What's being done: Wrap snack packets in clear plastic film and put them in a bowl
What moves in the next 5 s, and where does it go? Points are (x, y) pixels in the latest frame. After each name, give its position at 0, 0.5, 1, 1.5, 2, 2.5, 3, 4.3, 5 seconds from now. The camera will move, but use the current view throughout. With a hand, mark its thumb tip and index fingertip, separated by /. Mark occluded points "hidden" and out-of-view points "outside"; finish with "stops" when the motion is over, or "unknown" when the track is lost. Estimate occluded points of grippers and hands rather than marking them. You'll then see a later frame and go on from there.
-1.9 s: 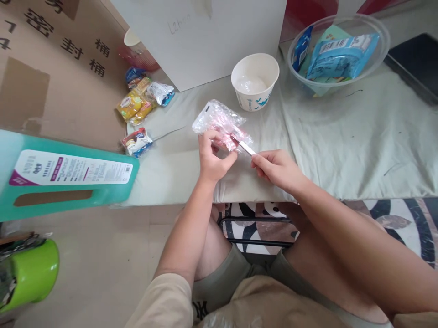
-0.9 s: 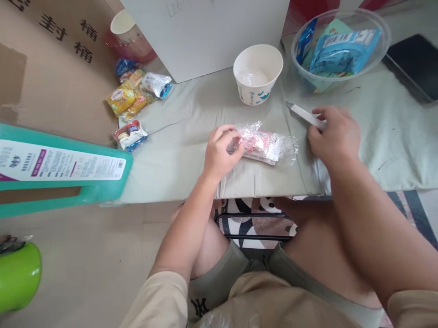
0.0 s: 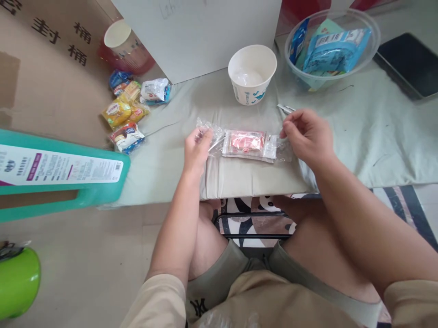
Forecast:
pink and white snack packets: (249, 145) (250, 146) (250, 145) (250, 146) (250, 146) (244, 145) (245, 145) (273, 129) (329, 44)
clear plastic film: (243, 143) (244, 136) (242, 140) (252, 156) (249, 162) (245, 163) (244, 157) (216, 127) (227, 119)
left hand: (211, 127)/(204, 138) (203, 134)/(197, 127) (212, 142)/(211, 143) (217, 165)/(216, 169) (219, 163)/(215, 169) (223, 157)/(220, 154) (212, 149)/(209, 150) (203, 137)/(204, 140) (210, 131)/(210, 136)
right hand: (283, 124)/(282, 127) (298, 116)/(293, 111) (276, 145)/(274, 147) (269, 183)/(259, 188) (252, 187)/(250, 192) (249, 158)/(245, 135) (251, 162)/(246, 134) (278, 124)/(273, 109) (321, 55)/(330, 44)

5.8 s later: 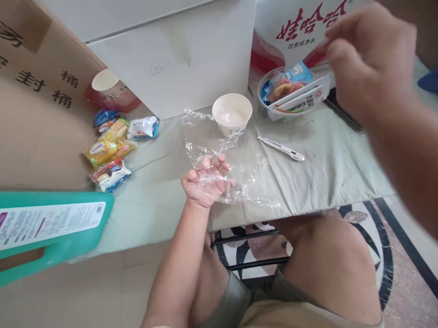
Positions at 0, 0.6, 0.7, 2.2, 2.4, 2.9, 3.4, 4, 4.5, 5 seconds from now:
clear plastic film: (226, 162) (207, 164) (213, 168) (222, 176) (223, 179) (232, 166) (217, 175) (231, 174) (228, 179) (229, 182)
left hand: (204, 170)/(206, 174) (184, 187)/(185, 174) (186, 192)/(192, 173) (185, 176)/(187, 181) (178, 181)/(180, 184) (199, 195)/(202, 196) (169, 182)/(171, 184) (197, 181)/(198, 187) (186, 180)/(188, 187) (198, 185)/(190, 166)
right hand: (321, 56)/(304, 49) (240, 192)/(237, 192) (252, 185)/(251, 188) (255, 214)/(256, 215) (259, 203)/(262, 205) (265, 170)/(268, 171) (252, 195)/(254, 190) (268, 160)/(270, 167) (263, 164)/(266, 158) (268, 177)/(256, 159)

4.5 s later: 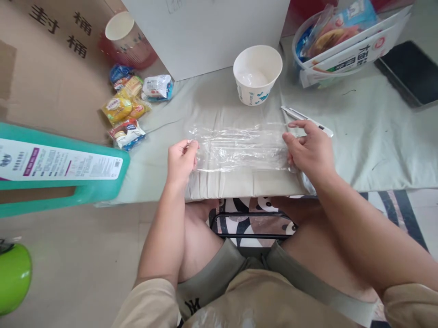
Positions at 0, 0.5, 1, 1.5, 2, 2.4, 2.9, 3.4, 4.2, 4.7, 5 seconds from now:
clear plastic film: (240, 148) (240, 152) (238, 171) (235, 162) (241, 143) (247, 169) (239, 152) (244, 147) (244, 152) (246, 149) (240, 143)
left hand: (197, 143)/(198, 151) (208, 152)/(201, 130) (220, 167)/(212, 142) (187, 126)/(193, 126) (223, 146)/(227, 137) (227, 142)/(225, 149) (229, 149)/(227, 133) (229, 149)/(230, 142) (226, 144)/(222, 127) (251, 150)/(248, 142) (238, 141)/(226, 146)
right hand: (282, 135)/(285, 129) (284, 151)/(274, 129) (243, 171)/(238, 132) (240, 153)/(246, 156) (252, 140)/(247, 138) (265, 148)/(260, 157) (251, 147)/(257, 149) (259, 143)/(256, 139) (257, 160)/(267, 164) (256, 151)/(255, 133) (260, 140)/(261, 141)

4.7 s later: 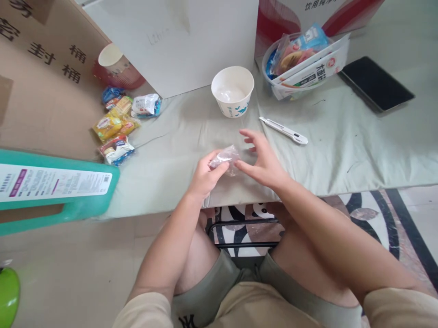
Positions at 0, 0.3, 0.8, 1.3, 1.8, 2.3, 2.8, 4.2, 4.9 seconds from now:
pink and white snack packets: (311, 71) (311, 71) (311, 71) (311, 71) (311, 71) (311, 71) (311, 71) (339, 66) outside
clear plastic film: (225, 160) (220, 155) (242, 75) (236, 85) (232, 93) (232, 93) (232, 93) hidden hidden
clear plastic bowl of snacks: (300, 67) (300, 67) (300, 67) (300, 67) (300, 67) (300, 67) (300, 67) (314, 67) (432, 22)
film-wrapped blue and red snack packets: (117, 150) (117, 150) (117, 150) (117, 150) (117, 150) (121, 151) (190, 153) (255, 117) (255, 117)
left hand: (230, 162)/(229, 153) (218, 153)/(208, 158) (230, 86)/(235, 76) unknown
right hand: (235, 162)/(234, 145) (237, 152)/(239, 152) (244, 143)/(242, 146) (246, 141)/(245, 145) (240, 145)/(240, 149) (218, 155)/(218, 157) (220, 152)/(220, 146) (300, 101)/(313, 99) (367, 84)/(388, 82)

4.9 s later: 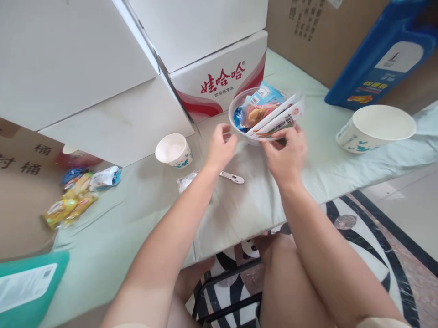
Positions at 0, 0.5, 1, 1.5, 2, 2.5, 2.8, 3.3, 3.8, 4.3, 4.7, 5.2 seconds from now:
pink and white snack packets: (277, 118) (302, 74) (271, 54) stops
clear plastic bowl of snacks: (262, 115) (292, 80) (268, 63) stops
film-wrapped blue and red snack packets: (187, 181) (187, 181) (187, 181) (191, 195) (137, 209) (126, 210) (127, 209) (135, 207) (142, 206) (159, 198) (166, 200) (168, 199)
pink scalloped plastic bowl: (77, 159) (77, 159) (77, 159) (77, 159) (77, 159) (74, 160) (74, 160) outside (151, 198) (225, 141) (199, 151) (200, 149)
white paper cup with teal print: (73, 151) (73, 151) (73, 151) (73, 151) (73, 151) (71, 158) (73, 158) outside (152, 188) (222, 137) (197, 146) (257, 122)
left hand: (233, 137)/(234, 129) (242, 140)/(236, 133) (242, 141)/(237, 136) (190, 212)/(191, 187) (139, 222)/(141, 203) (134, 217)/(136, 202) (135, 217)/(138, 201) unknown
right hand: (261, 140)/(272, 138) (283, 96)/(298, 89) (270, 85)/(270, 77) (209, 187)/(209, 181) (144, 202)/(140, 199) (84, 174)/(81, 173) (79, 169)/(84, 169) (9, 222)/(25, 218) (194, 229)/(178, 239) (241, 162)/(238, 164) (217, 168)/(215, 166) (260, 156)/(259, 154)

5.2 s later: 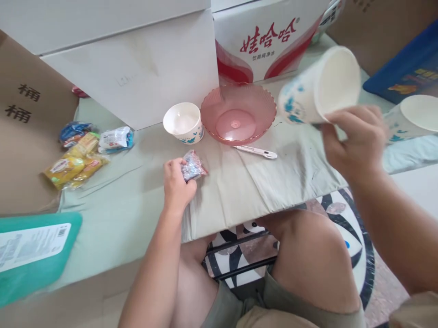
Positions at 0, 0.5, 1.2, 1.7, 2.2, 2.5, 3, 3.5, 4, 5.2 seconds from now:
white utility knife: (256, 151) (256, 151) (243, 163) (243, 167) (223, 166) (222, 175) (220, 172) (239, 162) stops
film-wrapped blue and red snack packets: (194, 167) (199, 165) (208, 171) (213, 176) (207, 166) (212, 165) (215, 168) (201, 165) (214, 182) (218, 179)
white paper cup with teal print: (322, 87) (357, 141) stops
left hand: (189, 181)/(186, 164) (197, 178)/(192, 164) (205, 177)/(199, 159) (214, 183)/(207, 165) (207, 165)/(200, 157) (212, 172)/(203, 156) (214, 175)/(206, 158) (198, 172)/(188, 154) (208, 176)/(208, 175) (194, 171)/(189, 163)
right hand: (322, 124)/(311, 125) (338, 161)/(340, 139) (251, 170)/(245, 164) (238, 176)/(241, 176) (226, 175)/(224, 175) (225, 179)/(226, 179) (227, 171)/(233, 182) (246, 159)/(250, 167) (239, 174)/(232, 166) (239, 176)/(239, 178)

